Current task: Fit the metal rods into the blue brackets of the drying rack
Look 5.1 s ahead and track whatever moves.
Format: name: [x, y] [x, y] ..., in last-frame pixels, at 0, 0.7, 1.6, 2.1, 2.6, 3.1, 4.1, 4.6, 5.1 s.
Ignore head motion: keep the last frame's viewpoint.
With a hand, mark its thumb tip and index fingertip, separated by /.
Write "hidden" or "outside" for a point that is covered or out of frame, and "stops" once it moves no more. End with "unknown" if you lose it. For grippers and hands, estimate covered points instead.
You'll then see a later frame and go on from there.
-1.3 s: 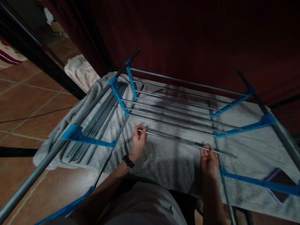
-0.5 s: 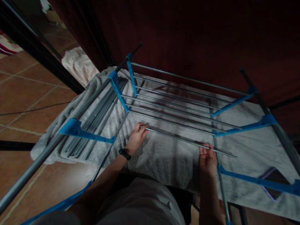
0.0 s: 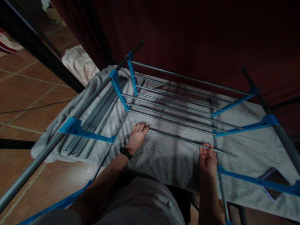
thin metal rod: [185, 140] [182, 139] [170, 133] [163, 132] [163, 133] [158, 132] [162, 133] [165, 133] [168, 133]
left hand: [144, 132]/[150, 127] [145, 132]/[150, 129] [147, 130]/[151, 129] [155, 133]/[160, 133] [153, 134]/[157, 132] [151, 132]/[154, 131] [152, 135]/[156, 132] [152, 134]/[154, 131] [137, 123]/[137, 117]
right hand: [210, 146]/[211, 148] [210, 146]/[210, 149] [203, 141]/[203, 144] [203, 142]/[203, 143] [208, 144]/[205, 143] [210, 146]/[206, 144] [200, 140]/[200, 142] [193, 140]/[194, 144] [199, 142]/[200, 147]

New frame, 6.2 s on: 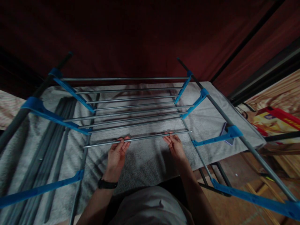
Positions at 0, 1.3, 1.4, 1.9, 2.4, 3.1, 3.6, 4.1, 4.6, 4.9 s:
thin metal rod: [142, 137] [132, 142] stops
left hand: [124, 140]/[120, 144] [137, 141]/[133, 142] [138, 142]/[133, 142] [138, 142]/[135, 142] stops

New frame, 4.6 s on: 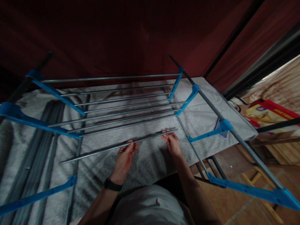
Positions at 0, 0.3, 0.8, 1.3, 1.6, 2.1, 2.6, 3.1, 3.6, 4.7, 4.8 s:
thin metal rod: [129, 142] [129, 142] [129, 143] [129, 143] [129, 143] [131, 142] [131, 140] [144, 139] [148, 137] stops
left hand: [135, 142]/[131, 143] [135, 142]/[131, 143] [135, 143]/[131, 143] [135, 143]/[131, 143] [135, 142]/[132, 143] [129, 141]/[128, 145] [115, 142]/[115, 144] [123, 143]/[122, 146] [98, 146]/[98, 147] [121, 142]/[117, 149] [125, 142]/[121, 148]
right hand: [167, 133]/[168, 132] [167, 133]/[168, 132] [168, 132]/[168, 132] [168, 133]/[168, 132] [169, 132]/[168, 132] [174, 129]/[169, 131] [173, 130]/[171, 131] [170, 132]/[170, 131] stops

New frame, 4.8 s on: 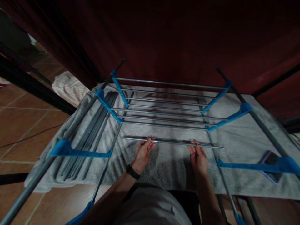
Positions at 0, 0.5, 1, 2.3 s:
left hand: [152, 138]/[147, 142] [155, 141]/[151, 141] [155, 143]/[154, 140] [161, 144]/[161, 143]
right hand: [196, 145]/[196, 144] [194, 145]/[195, 144] [194, 144]/[194, 145] [203, 150]/[203, 152]

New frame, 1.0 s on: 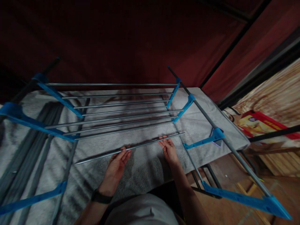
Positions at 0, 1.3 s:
left hand: [127, 151]/[124, 149] [134, 149]/[132, 149]
right hand: [164, 139]/[165, 140] [172, 142]/[173, 143]

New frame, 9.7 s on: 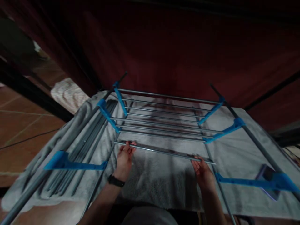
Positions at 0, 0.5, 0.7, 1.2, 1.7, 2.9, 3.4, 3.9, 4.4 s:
thin metal rod: [161, 151] [162, 151] [163, 151] [165, 150] [164, 151] [162, 154] [163, 154] [160, 153] [154, 150]
left hand: [130, 143]/[129, 144] [123, 141]/[117, 142] [127, 141]/[120, 143] [141, 145]/[137, 145] [150, 148]/[148, 148] [159, 158]/[163, 158] [155, 159]/[163, 156] [152, 157]/[159, 157] [146, 154]/[151, 151]

